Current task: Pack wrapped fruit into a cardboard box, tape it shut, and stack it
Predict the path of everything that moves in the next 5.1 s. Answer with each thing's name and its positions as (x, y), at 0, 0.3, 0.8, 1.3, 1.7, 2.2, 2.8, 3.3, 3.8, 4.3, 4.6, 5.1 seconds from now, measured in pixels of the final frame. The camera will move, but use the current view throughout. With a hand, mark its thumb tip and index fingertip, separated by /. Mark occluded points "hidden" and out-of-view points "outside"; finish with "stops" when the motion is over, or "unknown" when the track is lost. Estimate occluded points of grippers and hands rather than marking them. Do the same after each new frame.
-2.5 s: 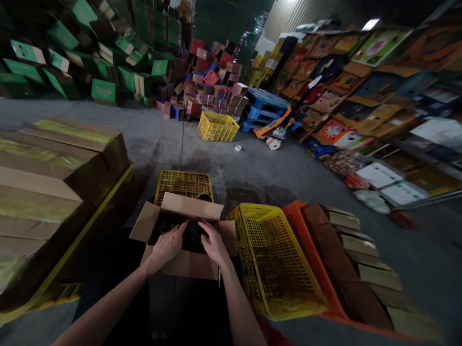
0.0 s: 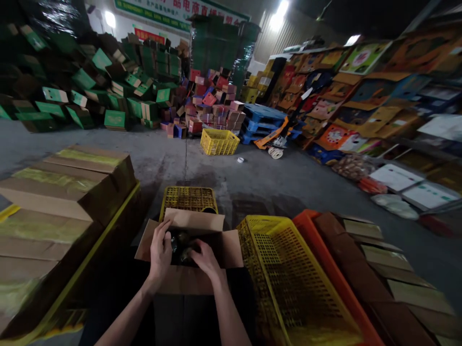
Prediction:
plastic-wrapped green fruit: (186, 255) (206, 237) (201, 240) (201, 241) (197, 238) (199, 242) (199, 239) (201, 244) (197, 235) (199, 240) (203, 239) (199, 237)
left hand: (172, 232)/(175, 222) (190, 237)/(194, 231) (191, 239)/(192, 235) (191, 240)/(191, 234) (187, 238)/(186, 236) (187, 236)/(186, 230) (193, 242)/(192, 236) (193, 239)/(194, 229) (191, 240)/(189, 225) (190, 239)/(189, 239) (191, 239)/(192, 236) (189, 238)/(189, 241)
right hand: (192, 251)/(189, 246) (211, 240)/(210, 230) (211, 243)/(213, 227) (213, 242)/(215, 230) (210, 235)/(207, 234) (217, 237)/(212, 239) (213, 238)/(211, 233) (213, 245)/(212, 245) (215, 237)/(212, 229) (209, 240)/(208, 234) (214, 238)/(214, 237) (213, 238)/(215, 230)

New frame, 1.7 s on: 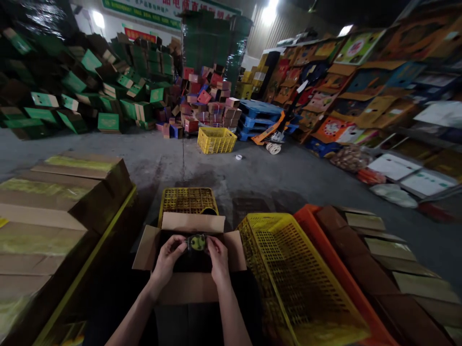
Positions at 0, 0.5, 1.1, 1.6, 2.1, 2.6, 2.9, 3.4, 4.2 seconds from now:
left hand: (186, 243)/(185, 241) (186, 241)/(185, 235) (192, 247)/(191, 241) (192, 244)/(193, 233) (190, 245)/(187, 229) (189, 244)/(188, 244) (190, 244)/(191, 240) (187, 243)/(188, 245) (193, 247)/(192, 236)
right hand: (210, 238)/(207, 237) (216, 240)/(212, 242) (213, 242)/(211, 236) (213, 249)/(212, 249) (215, 241)/(211, 232) (208, 244)/(208, 237) (214, 241)/(214, 240) (213, 241)/(214, 232) (204, 248)/(206, 237)

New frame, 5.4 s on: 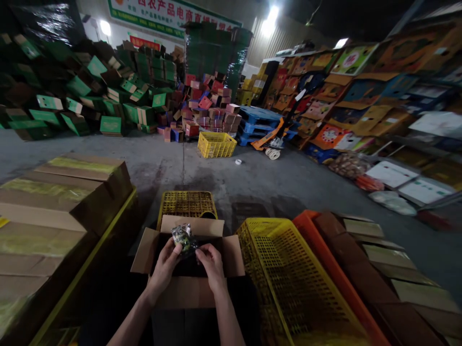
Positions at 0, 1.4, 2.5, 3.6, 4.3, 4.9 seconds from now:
plastic-wrapped green fruit: (184, 240) (197, 243) (198, 247) (195, 250) (196, 248) (204, 255)
left hand: (179, 244)/(181, 235) (190, 250)/(190, 236) (193, 254)/(194, 241) (185, 242)/(188, 247) (187, 245)/(189, 244) (177, 238)/(184, 236)
right hand: (197, 249)/(199, 251) (209, 244)/(207, 242) (212, 244)/(212, 245) (209, 247)/(213, 235) (199, 252)/(201, 237) (208, 256)/(206, 241)

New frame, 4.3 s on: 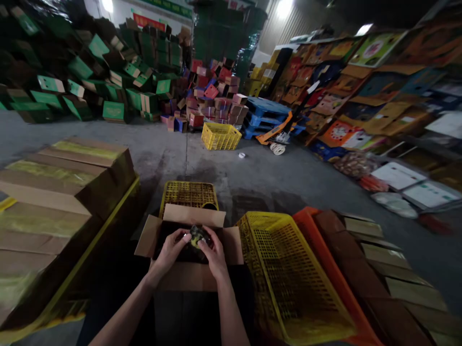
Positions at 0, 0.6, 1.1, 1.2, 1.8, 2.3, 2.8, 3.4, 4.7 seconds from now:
plastic-wrapped green fruit: (198, 237) (205, 244) hidden hidden hidden hidden hidden hidden hidden
plastic-wrapped green fruit: hidden hidden hidden hidden hidden (198, 247) (206, 240) hidden hidden
left hand: (190, 235)/(192, 234) (180, 228)/(186, 225) (180, 228)/(186, 225) (179, 227)/(186, 224) (180, 228)/(186, 225) (180, 227)/(185, 225) (180, 227)/(186, 224) stops
right hand: (201, 242)/(204, 228) (209, 246)/(208, 231) (210, 244)/(206, 239) (209, 244)/(206, 240) (187, 256)/(189, 240) (197, 249)/(201, 248) (207, 234)/(208, 227) unknown

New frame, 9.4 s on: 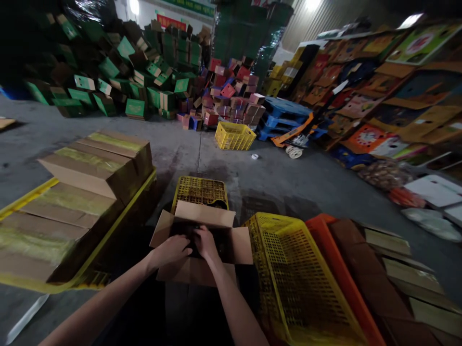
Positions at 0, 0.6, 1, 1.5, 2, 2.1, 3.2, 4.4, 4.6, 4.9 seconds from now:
left hand: (187, 248)/(187, 250) (192, 241)/(191, 234) (195, 244)/(202, 239) (194, 250)/(197, 243) (195, 246)/(201, 238) (192, 241)/(198, 231) (179, 225)/(183, 216) (190, 246)/(190, 244) (191, 245)/(191, 238) (194, 244)/(195, 237)
right hand: (198, 236)/(192, 234) (218, 244)/(211, 240) (214, 245)/(206, 235) (218, 248)/(212, 242) (230, 238)/(225, 231) (227, 239)/(221, 233) unknown

